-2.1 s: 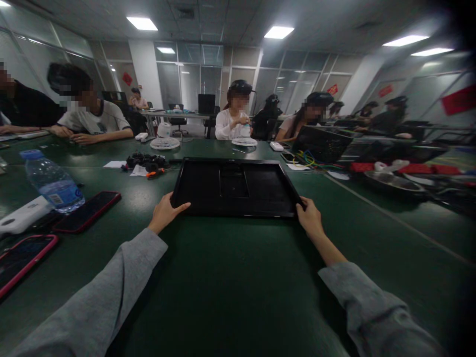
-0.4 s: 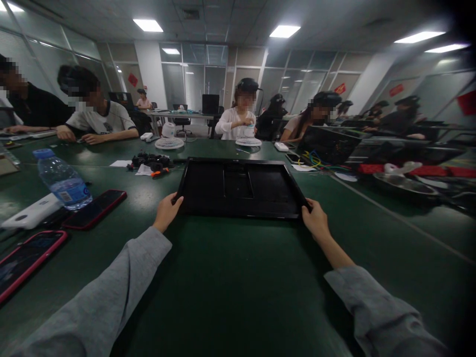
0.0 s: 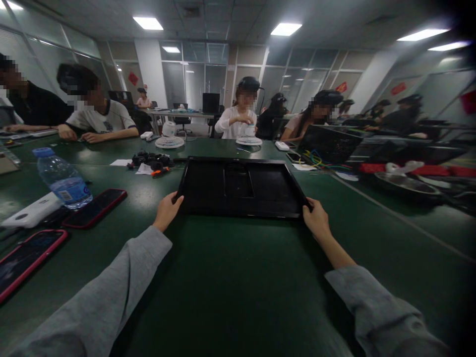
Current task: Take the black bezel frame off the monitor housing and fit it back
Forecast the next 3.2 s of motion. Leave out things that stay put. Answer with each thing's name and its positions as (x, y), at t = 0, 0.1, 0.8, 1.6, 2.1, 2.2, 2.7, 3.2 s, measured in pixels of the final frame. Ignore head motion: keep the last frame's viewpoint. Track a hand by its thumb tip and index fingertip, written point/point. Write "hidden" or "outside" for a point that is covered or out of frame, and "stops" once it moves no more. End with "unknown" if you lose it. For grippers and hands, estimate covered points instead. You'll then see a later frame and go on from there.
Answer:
black bezel frame: (239, 185) (240, 185) (236, 185) (305, 184) (356, 182) (367, 182) (309, 158) (242, 179)
black monitor housing: (239, 186) (240, 186) (236, 187) (297, 193) (360, 198) stops
left hand: (182, 196)/(181, 192) (182, 196)/(180, 192) (177, 194)/(171, 189) (178, 195)/(174, 190) (179, 196)/(175, 191) (179, 196)/(175, 191) (178, 195)/(175, 191) (178, 191)/(173, 185)
right hand: (304, 206)/(305, 198) (302, 205)/(305, 198) (290, 201)/(293, 192) unknown

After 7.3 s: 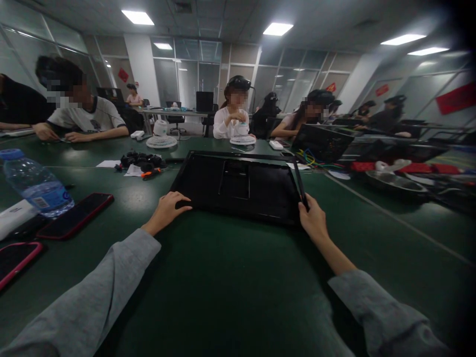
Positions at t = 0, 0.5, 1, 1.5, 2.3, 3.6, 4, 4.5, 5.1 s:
black bezel frame: (237, 180) (236, 186) (233, 191) stops
left hand: (191, 208)/(190, 202) (191, 210)/(186, 203) (178, 206)/(175, 201) (170, 202)/(167, 198) stops

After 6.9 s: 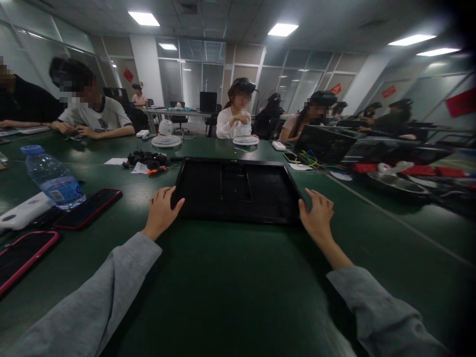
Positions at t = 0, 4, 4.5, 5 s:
black bezel frame: (236, 188) (305, 185) hidden hidden
black monitor housing: (236, 189) (305, 188) (320, 191) (345, 195)
left hand: (182, 199)/(175, 188) (170, 197)/(159, 206) stops
right hand: (299, 201)/(304, 191) (345, 213)/(377, 209) unknown

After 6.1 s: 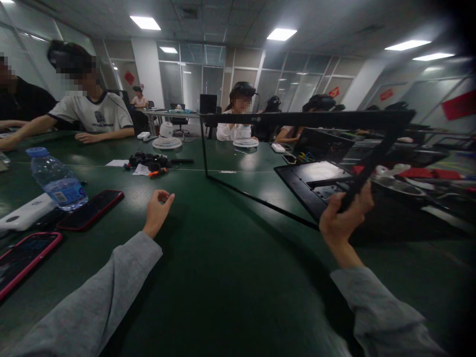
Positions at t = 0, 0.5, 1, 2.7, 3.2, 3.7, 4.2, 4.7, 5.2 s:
black bezel frame: (286, 159) (236, 182) (232, 196) (230, 195) (232, 171) (235, 157) (237, 171) (243, 179) (240, 187)
black monitor housing: (342, 196) (342, 196) (342, 196) hidden (332, 198) (264, 189) (241, 189) stops
left hand: (174, 195)/(168, 196) (172, 194)/(170, 191) (172, 200)/(172, 196) (194, 216)/(186, 211) (187, 204)/(183, 202) (182, 199)/(177, 197) (188, 202)/(181, 198) (197, 204)/(194, 198) (198, 207)/(195, 202)
right hand: (336, 197)/(364, 184) (300, 202)/(310, 189) (293, 209)/(292, 200) unknown

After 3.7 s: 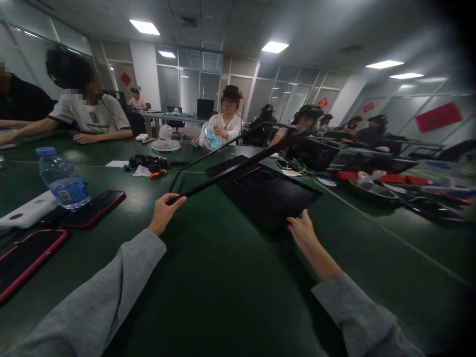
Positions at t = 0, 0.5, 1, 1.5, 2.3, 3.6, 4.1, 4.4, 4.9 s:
black bezel frame: (234, 161) (236, 174) (241, 181) (238, 189) (234, 192) stops
black monitor housing: (260, 190) (239, 190) (239, 190) (239, 190) (234, 193) stops
left hand: (185, 198)/(179, 197) (190, 201)/(183, 198) (198, 204)/(195, 198) (199, 207)/(195, 202) (179, 197)/(174, 194) (175, 196)/(170, 194) (196, 204)/(192, 188) (196, 205)/(193, 191) (200, 209)/(195, 193)
right hand: (286, 216)/(299, 200) (311, 194)/(302, 194) (297, 208)/(297, 202) (293, 209)/(293, 204) (291, 206)/(291, 201) (290, 204)/(288, 200) (269, 205)/(275, 191) (269, 206)/(277, 190) (256, 211)/(263, 191)

